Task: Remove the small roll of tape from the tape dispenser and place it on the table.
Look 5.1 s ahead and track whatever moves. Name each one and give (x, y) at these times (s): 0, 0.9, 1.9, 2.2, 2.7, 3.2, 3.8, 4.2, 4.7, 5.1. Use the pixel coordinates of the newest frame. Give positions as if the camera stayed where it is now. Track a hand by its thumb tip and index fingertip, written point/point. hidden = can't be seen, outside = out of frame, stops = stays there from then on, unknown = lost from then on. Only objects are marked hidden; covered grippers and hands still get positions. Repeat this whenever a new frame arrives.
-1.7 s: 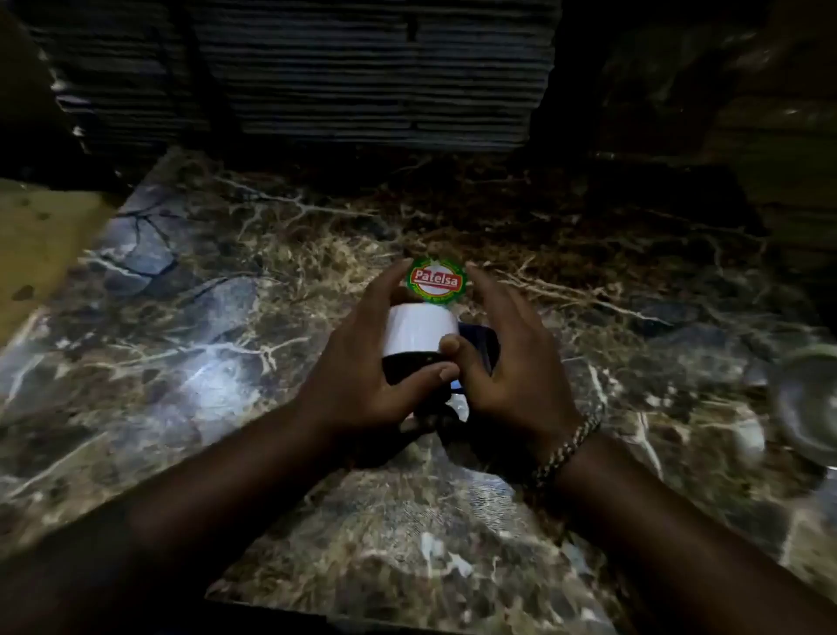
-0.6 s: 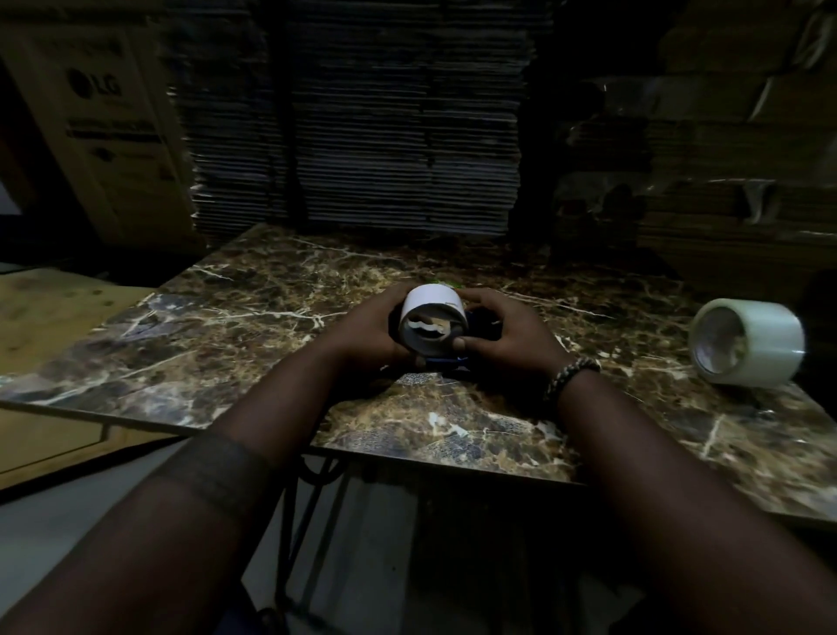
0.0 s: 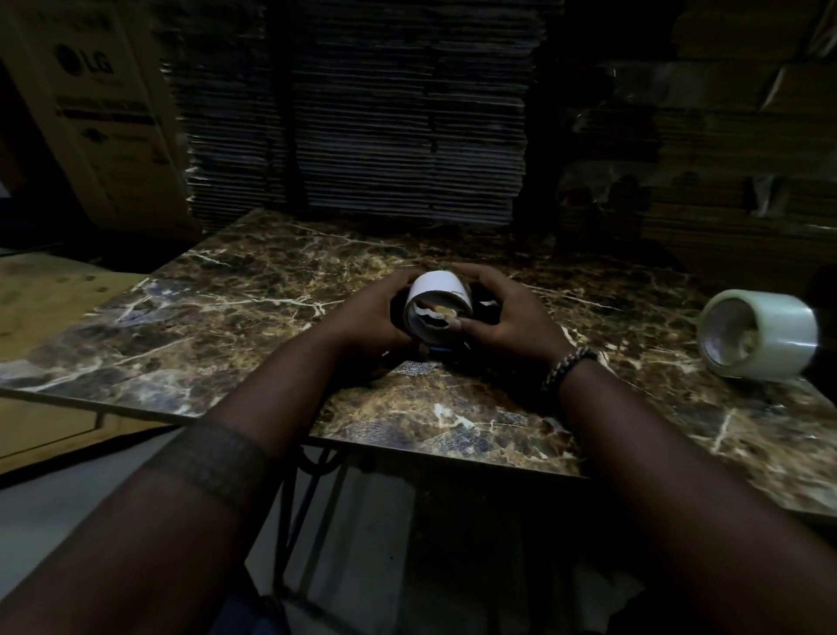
blue tape dispenser: (439, 333) (439, 330) (468, 328) (466, 326) (471, 322) (475, 319) stops
small white tape roll: (438, 308) (449, 301) (488, 291) (484, 289) (478, 282) (479, 280) (491, 279) (515, 283) (551, 290) (552, 295)
left hand: (421, 358)/(426, 280) (421, 355)/(434, 278) (426, 358)/(429, 274) (431, 358)/(431, 275) (436, 343)/(437, 291) (443, 318)/(452, 278) (444, 325)/(480, 298) (440, 325)/(467, 296) stops
right hand: (448, 326)/(456, 269) (454, 302)/(441, 259) (495, 327)/(499, 268) (512, 356)/(501, 276) (507, 324)/(505, 303) (509, 312)/(503, 267) (486, 310)/(496, 245) (512, 312)/(518, 249) (530, 303)/(566, 248) (530, 303)/(573, 249)

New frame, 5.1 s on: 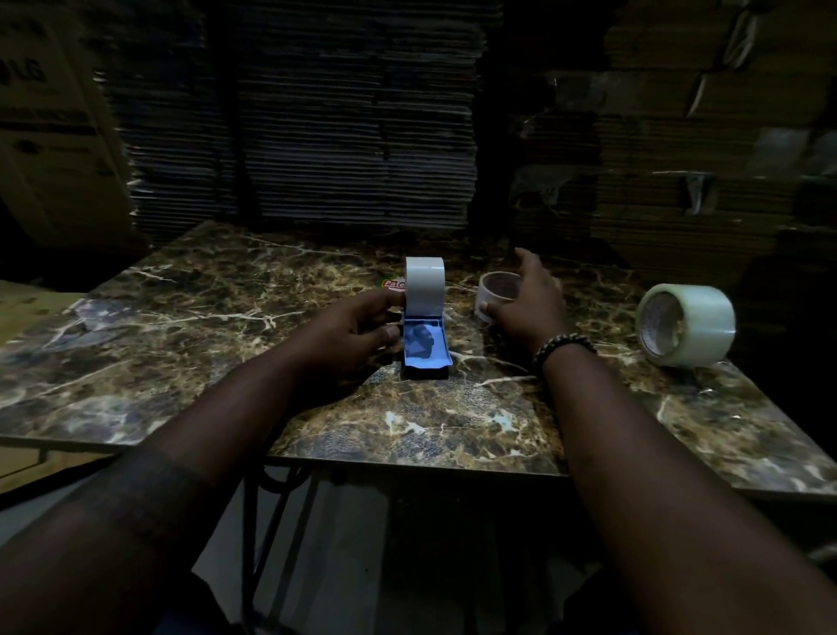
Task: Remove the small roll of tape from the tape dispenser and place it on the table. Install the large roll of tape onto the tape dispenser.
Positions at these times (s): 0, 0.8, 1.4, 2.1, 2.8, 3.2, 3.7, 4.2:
large clear tape roll: (685, 325) (685, 325) (688, 325) (688, 324) (683, 319) (683, 320) (692, 315) (692, 306)
right hand: (480, 306)/(518, 252) (688, 276)/(727, 256) (662, 376)/(693, 353) (676, 377)/(684, 349) (680, 367)/(681, 334) (689, 374)/(685, 333) (687, 367)/(689, 328) (699, 363)/(695, 321)

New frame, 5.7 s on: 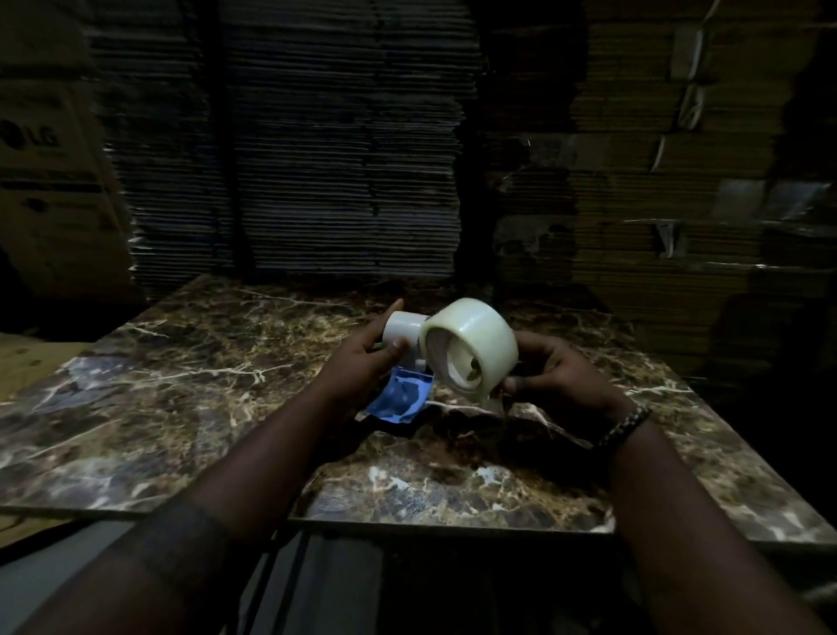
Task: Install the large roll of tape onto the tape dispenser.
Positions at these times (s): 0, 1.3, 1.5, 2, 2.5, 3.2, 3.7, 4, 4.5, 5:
blue tape dispenser: (405, 371) (393, 398) (398, 399) (422, 392) (417, 394) (413, 400) (415, 404) stops
large clear tape roll: (468, 347) (445, 384) (443, 379) (448, 368) (454, 367) (442, 366) (454, 375) stops
left hand: (406, 339)/(400, 305) (409, 329)/(419, 321) (418, 348)/(418, 318) (446, 380)/(427, 324) (425, 351)/(430, 327) (406, 351)/(411, 327) (405, 354)/(417, 332) (412, 358)/(422, 336) (433, 409)/(429, 325) (429, 406)/(431, 332)
right hand: (498, 388)/(479, 345) (478, 381)/(452, 366) (474, 375)/(453, 364) (480, 378)/(463, 335) (480, 364)/(457, 327) (457, 348)/(428, 322) (464, 353)/(435, 329) (461, 348)/(430, 330) (464, 319)/(426, 316) (430, 316)/(414, 325)

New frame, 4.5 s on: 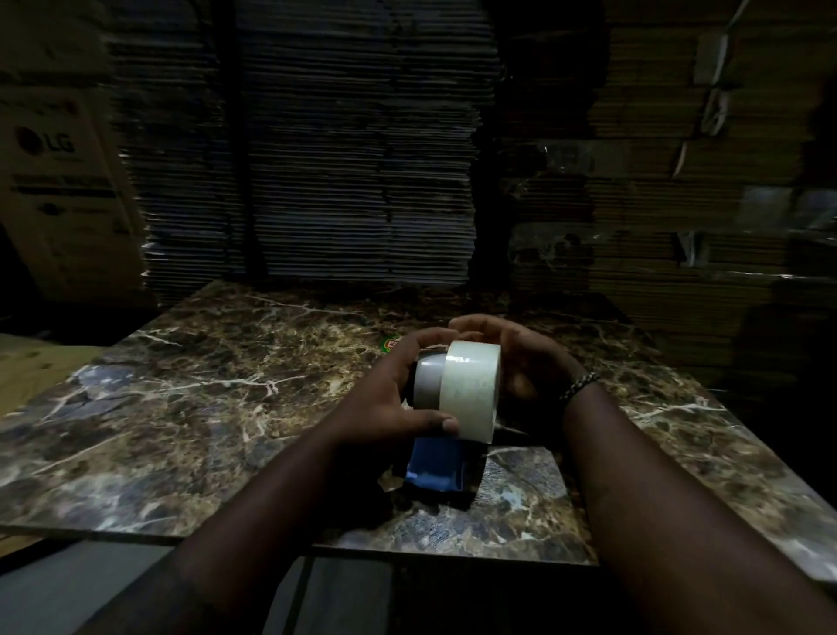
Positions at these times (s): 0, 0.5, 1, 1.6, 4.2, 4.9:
blue tape dispenser: (434, 422) (434, 426) (427, 425) (412, 426) hidden (416, 412)
large clear tape roll: (469, 391) (471, 393) (466, 394) (455, 397) (490, 391) (411, 370)
left hand: (457, 429)/(452, 339) (452, 425)/(453, 346) (448, 422)/(445, 339) (449, 420)/(429, 333) (513, 436)/(482, 355) (394, 393)/(396, 338)
right hand: (489, 334)/(446, 328) (449, 328)/(433, 337) (449, 334)/(435, 339) (440, 311)/(418, 353) (455, 308)/(455, 347) (459, 383)/(444, 360)

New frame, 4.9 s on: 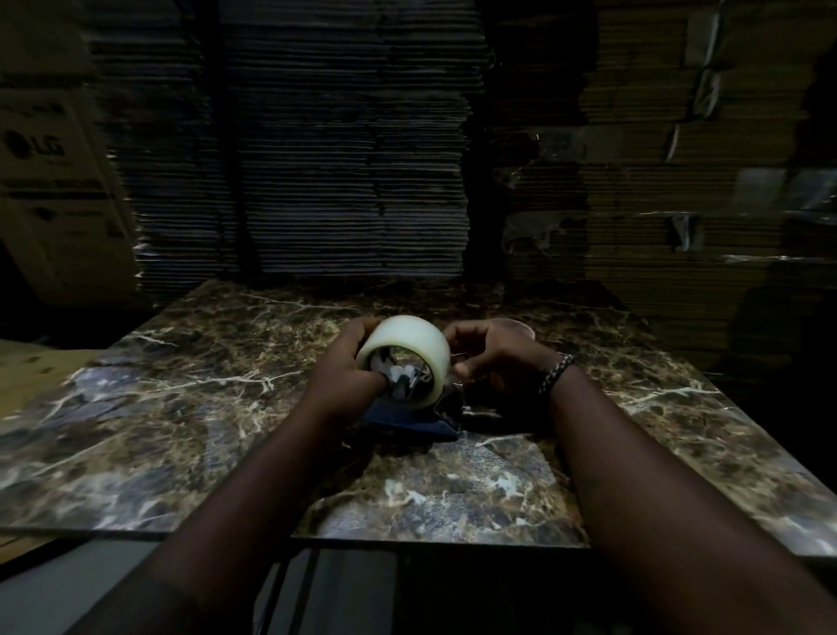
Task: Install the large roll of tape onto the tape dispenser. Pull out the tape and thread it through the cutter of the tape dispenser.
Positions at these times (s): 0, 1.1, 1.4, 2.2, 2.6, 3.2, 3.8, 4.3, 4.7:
blue tape dispenser: (411, 403) (413, 409) (414, 410) (410, 411) (413, 411) (429, 414) (415, 412) (405, 411) (400, 411)
large clear tape roll: (404, 361) (407, 360) (407, 361) (406, 361) (409, 361) (422, 357) (405, 368) (390, 364) (379, 370)
left hand: (388, 385)/(389, 331) (393, 382)/(389, 338) (395, 381)/(393, 341) (390, 382)/(395, 336) (391, 375)/(389, 327) (451, 378)/(459, 337) (407, 364)/(424, 346) (381, 361)/(393, 329) (364, 365)/(373, 335)
right hand: (453, 374)/(438, 351) (465, 382)/(451, 376) (462, 386)/(459, 390) (478, 401)/(479, 403) (475, 404)/(477, 410) (474, 404)/(470, 406) (468, 390)/(465, 388) (443, 378)/(435, 367) (430, 366)/(425, 355)

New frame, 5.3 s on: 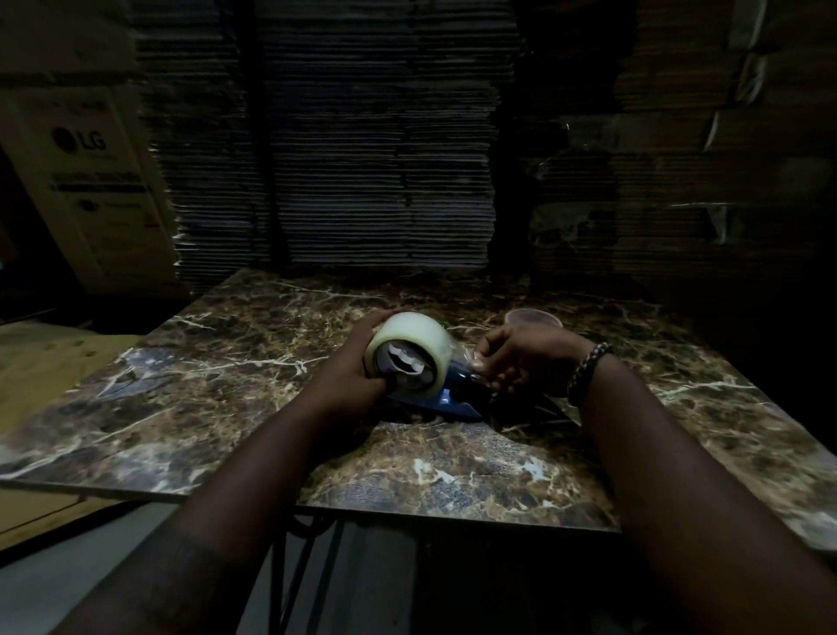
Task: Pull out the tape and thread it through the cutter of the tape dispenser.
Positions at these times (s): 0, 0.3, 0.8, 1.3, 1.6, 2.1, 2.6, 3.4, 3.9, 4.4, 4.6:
blue tape dispenser: (426, 395) (432, 395) (435, 396) (432, 393) (427, 388) (422, 375) (421, 373) (419, 372) (423, 374) (426, 382) (427, 382)
large clear tape roll: (408, 355) (412, 357) (414, 358) (405, 358) (396, 355) (388, 347) (386, 348) (385, 346) (389, 349) (397, 353) (396, 353)
left hand: (409, 387)/(401, 315) (413, 406)/(405, 327) (410, 415)/(407, 332) (411, 417)/(408, 344) (405, 407)/(411, 358) (406, 414)/(407, 361) (406, 407)/(410, 357) (408, 410)/(406, 361) (406, 410)/(405, 360) (401, 412)/(399, 353) (404, 412)/(398, 352)
right hand: (477, 375)/(480, 366) (493, 389)/(498, 383) (510, 387)/(507, 389) (499, 390)/(493, 386) (486, 383)/(487, 383) (483, 364)/(483, 360) (471, 365)/(465, 359) (464, 365)/(460, 360) (448, 370)/(445, 363) (479, 366)/(474, 354) (500, 349)/(495, 336)

